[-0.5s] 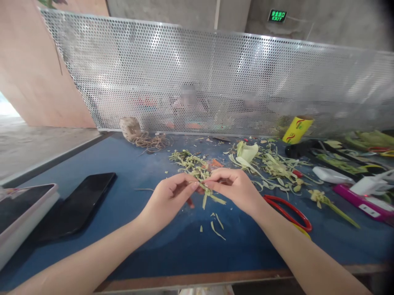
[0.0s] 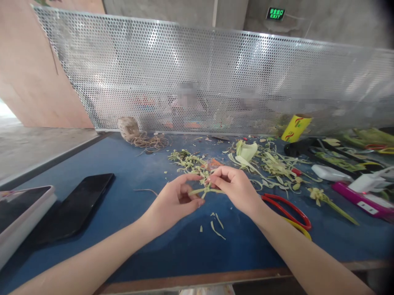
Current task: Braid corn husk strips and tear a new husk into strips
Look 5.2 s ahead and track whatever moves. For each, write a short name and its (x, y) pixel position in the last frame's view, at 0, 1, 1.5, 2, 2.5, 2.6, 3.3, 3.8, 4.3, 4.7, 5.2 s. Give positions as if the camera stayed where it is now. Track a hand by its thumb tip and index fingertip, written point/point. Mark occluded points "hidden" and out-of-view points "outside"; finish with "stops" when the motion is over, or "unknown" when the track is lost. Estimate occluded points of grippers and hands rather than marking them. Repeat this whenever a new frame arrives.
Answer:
small braided corn husk piece: (206, 188) (203, 181) (199, 185) (200, 183) (203, 187) (203, 187) (201, 184) (201, 191) (201, 186) (203, 192) (204, 190)
left hand: (205, 202)/(203, 181) (195, 183)/(196, 190) (202, 191)/(191, 185) (204, 191)/(192, 177) (203, 195)/(193, 173) (203, 196)/(193, 173) (194, 185)/(195, 192) (191, 186)/(198, 186) (200, 191)/(190, 171) (200, 195)/(193, 170) (200, 195)/(197, 179)
right hand: (207, 178)/(211, 185) (209, 178)/(213, 177) (204, 180)/(202, 181) (202, 182)/(201, 174) (204, 181)/(207, 183) (205, 180)/(208, 182) (204, 186)/(206, 171) (206, 198)/(201, 183) (203, 190)/(198, 179) (202, 186)/(206, 190) (204, 182)/(202, 186)

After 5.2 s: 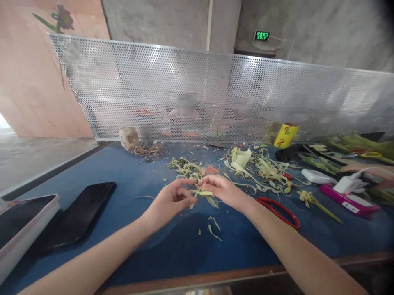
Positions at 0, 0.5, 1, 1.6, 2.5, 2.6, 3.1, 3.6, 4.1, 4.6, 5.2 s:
small braided corn husk piece: (201, 194) (198, 185) (195, 183) (196, 183) (197, 185) (197, 184) (193, 197) (195, 197) (187, 203) stops
long pale green corn husk strip: hidden hidden hidden hidden (221, 175) (221, 175) (216, 174) (219, 165) (209, 197) (202, 216) (196, 224)
left hand: (198, 199)/(195, 185) (195, 189)/(197, 183) (191, 187)/(192, 174) (191, 190)/(191, 181) (192, 190)/(193, 184) (191, 188)/(191, 184) (196, 191)/(193, 193) (194, 189)/(192, 185) (185, 177)/(185, 178) (189, 184)/(194, 182) (186, 190)/(193, 189)
right hand: (201, 187)/(200, 191) (200, 192)/(202, 191) (198, 194)/(200, 195) (199, 192)/(198, 191) (196, 194)/(193, 190) (194, 196)/(193, 192) (222, 176)/(221, 173) (224, 169)/(222, 170) (201, 187)/(202, 194) (193, 187)/(194, 190) (192, 191)/(195, 194)

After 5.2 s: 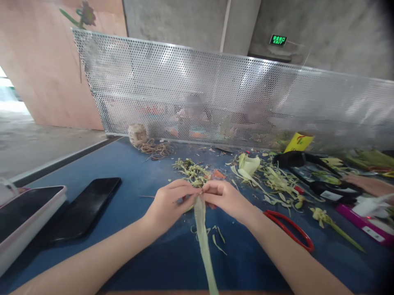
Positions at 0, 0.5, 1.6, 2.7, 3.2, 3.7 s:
long pale green corn husk strip: (203, 234) (210, 235) (208, 235) (217, 226) (189, 229) (170, 222)
scissors with red and yellow handles: (286, 227) (286, 227) (286, 227) (276, 237) (274, 229) (262, 238)
left hand: (193, 195)/(201, 195) (197, 197)/(206, 192) (197, 196)/(200, 183) (194, 186)/(193, 181) (201, 194)/(196, 187) (205, 199)/(201, 186)
right hand: (199, 197)/(202, 200) (202, 197)/(203, 200) (203, 199)/(204, 205) (248, 205)/(245, 203) (282, 232)/(273, 213) (257, 249)/(262, 231)

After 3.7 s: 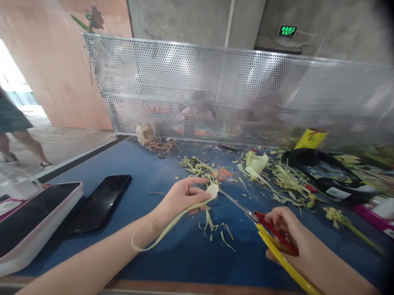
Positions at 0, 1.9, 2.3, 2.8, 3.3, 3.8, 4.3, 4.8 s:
long pale green corn husk strip: (180, 216) (194, 214) (208, 212) (208, 219) (203, 229) (203, 230) (200, 229) (199, 224)
scissors with red and yellow handles: (272, 235) hidden (293, 243) (292, 246) (291, 225) (266, 212) (268, 214) (271, 204)
left hand: (213, 195)/(209, 183) (229, 206)/(227, 186) (248, 202)/(241, 184) (244, 210)/(239, 188) (235, 206)/(232, 192) (214, 194)/(212, 197) (209, 194)/(208, 197) (201, 187)/(208, 183)

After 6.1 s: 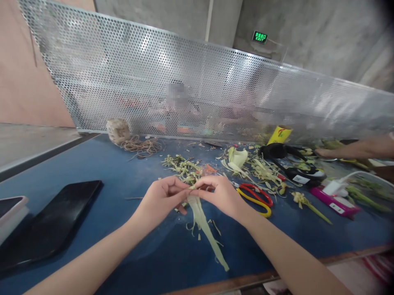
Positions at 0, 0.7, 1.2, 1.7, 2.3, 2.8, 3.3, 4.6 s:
long pale green corn husk strip: (205, 226) (198, 226) (192, 232) (205, 233) (203, 233) (199, 233) (208, 226) (210, 231)
left hand: (195, 190)/(190, 192) (189, 192)/(191, 196) (194, 192)/(192, 196) (200, 195)/(192, 197) (199, 193)/(190, 197) (198, 196)/(188, 198) (200, 196)/(192, 196) (200, 202)/(195, 191)
right hand: (192, 193)/(192, 194) (196, 188)/(196, 196) (195, 191)/(198, 200) (200, 195)/(203, 205) (198, 193)/(200, 200) (197, 195)/(202, 199) (200, 197)/(201, 199) (198, 203)/(195, 200)

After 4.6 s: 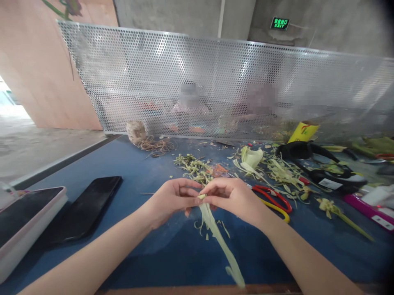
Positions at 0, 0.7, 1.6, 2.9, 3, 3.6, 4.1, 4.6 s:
long pale green corn husk strip: (216, 232) (214, 222) (216, 223) (216, 220) (216, 220) (217, 219) (209, 192) (215, 197)
scissors with red and yellow handles: (268, 201) (268, 201) (268, 201) (268, 201) (268, 201) (268, 201) (254, 192) (262, 200)
left hand: (206, 201)/(202, 190) (206, 199)/(202, 185) (205, 193)/(203, 185) (205, 191)/(202, 181) (203, 191)/(201, 180) (205, 195)/(207, 189) (195, 184)/(199, 180) (204, 186)/(207, 186)
right hand: (204, 202)/(202, 199) (204, 196)/(202, 196) (205, 193)/(204, 192) (204, 192)/(205, 190) (204, 193)/(206, 190) (204, 194)/(208, 187) (239, 189)/(237, 185) (269, 202)/(263, 195)

